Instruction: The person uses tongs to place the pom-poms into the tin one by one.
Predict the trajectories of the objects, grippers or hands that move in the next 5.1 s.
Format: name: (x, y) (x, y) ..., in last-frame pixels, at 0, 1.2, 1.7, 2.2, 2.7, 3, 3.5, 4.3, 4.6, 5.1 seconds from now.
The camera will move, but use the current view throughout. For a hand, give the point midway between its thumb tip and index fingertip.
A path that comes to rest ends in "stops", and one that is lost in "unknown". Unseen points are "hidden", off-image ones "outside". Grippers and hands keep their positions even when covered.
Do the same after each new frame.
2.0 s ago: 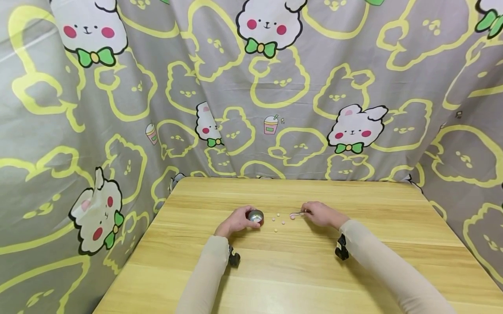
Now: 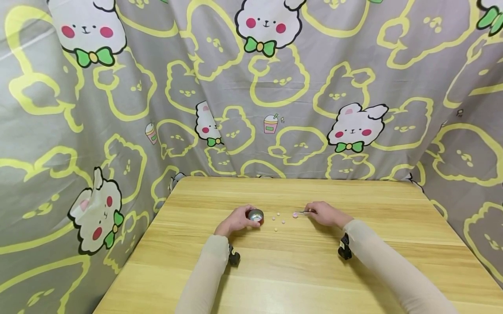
small metal tongs: (304, 213) (291, 207) (277, 205) (269, 209) (266, 210) (266, 210) (268, 211) (272, 211) (274, 210) (282, 206)
large pink pom-pom: (296, 215) (282, 209) (268, 208) (260, 212) (259, 215) stops
right hand: (307, 215) (294, 209) (279, 207) (272, 211) (269, 211) (269, 213) (271, 214) (275, 213) (277, 212) (284, 209)

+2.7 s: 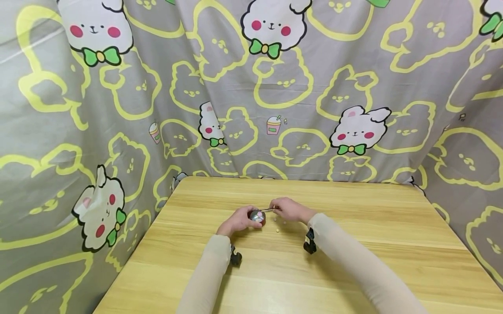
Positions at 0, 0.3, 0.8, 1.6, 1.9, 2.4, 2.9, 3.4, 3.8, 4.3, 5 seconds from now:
small metal tongs: (269, 210) (268, 211) (270, 212) (274, 212) (276, 211) (285, 207) (294, 210) (295, 217) stops
right hand: (271, 212) (271, 213) (273, 214) (278, 214) (279, 213) (286, 210) (295, 213) (298, 220) stops

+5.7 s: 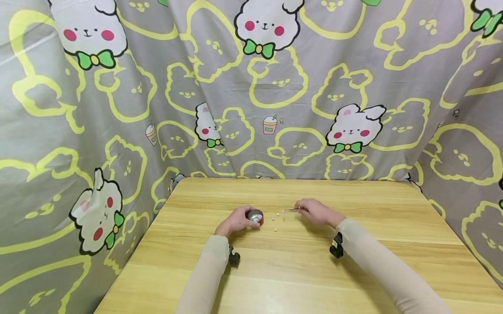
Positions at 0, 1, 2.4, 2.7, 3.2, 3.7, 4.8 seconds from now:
small metal tongs: (293, 209) (277, 206) (266, 210) (266, 210) (270, 209) (278, 211) (285, 220)
small pink pom-pom: (284, 212) (267, 208) (258, 214) hidden hidden hidden hidden
right hand: (297, 212) (280, 208) (269, 212) (269, 212) (273, 211) (280, 213) (288, 224)

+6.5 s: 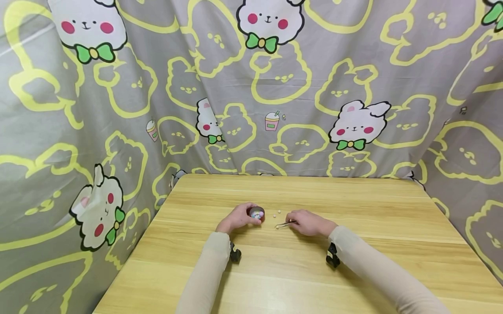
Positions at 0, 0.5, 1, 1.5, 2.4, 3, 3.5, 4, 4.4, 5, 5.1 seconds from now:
small metal tongs: (286, 224) (287, 223) (287, 221) (287, 222) (290, 216) (285, 206) (272, 206) (268, 208) (266, 209) (269, 208) (271, 207)
small cream pom-pom: (277, 228) (278, 227) (277, 226) (278, 226) (280, 220) (275, 210) (263, 209) (259, 213) (259, 214) hidden hidden
right hand: (289, 227) (289, 226) (290, 224) (290, 224) (293, 218) (286, 209) (275, 208) (270, 211) (269, 211) (272, 210) (273, 210)

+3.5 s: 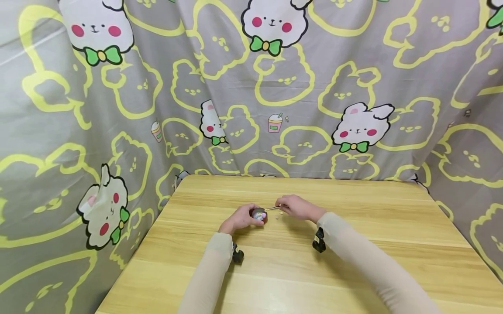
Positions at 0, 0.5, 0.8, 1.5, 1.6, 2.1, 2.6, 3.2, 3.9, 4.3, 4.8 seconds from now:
small metal tongs: (275, 208) (270, 210) (269, 210) (272, 209) (274, 208) (282, 209) (287, 212) stops
right hand: (278, 210) (272, 212) (272, 212) (274, 212) (276, 211) (283, 211) (289, 214) (289, 217) stops

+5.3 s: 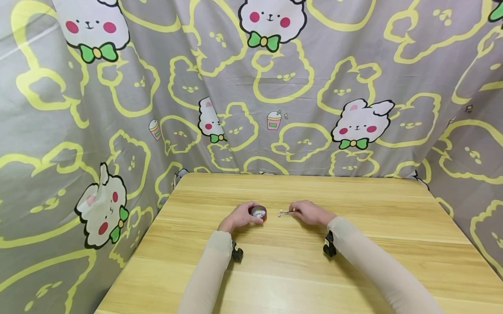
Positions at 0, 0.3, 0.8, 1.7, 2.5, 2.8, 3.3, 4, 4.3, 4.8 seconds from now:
small metal tongs: (289, 212) (289, 212) (293, 209) (289, 205) (275, 203) (271, 205) (269, 207) (267, 207) (268, 206) (278, 203)
small yellow pom-pom: (280, 215) (280, 214) (284, 212) (280, 208) (265, 206) (261, 208) (260, 210) (259, 212) hidden hidden
right hand: (291, 215) (292, 215) (296, 213) (291, 208) (277, 206) (274, 206) (272, 209) (269, 209) (271, 208) (281, 205)

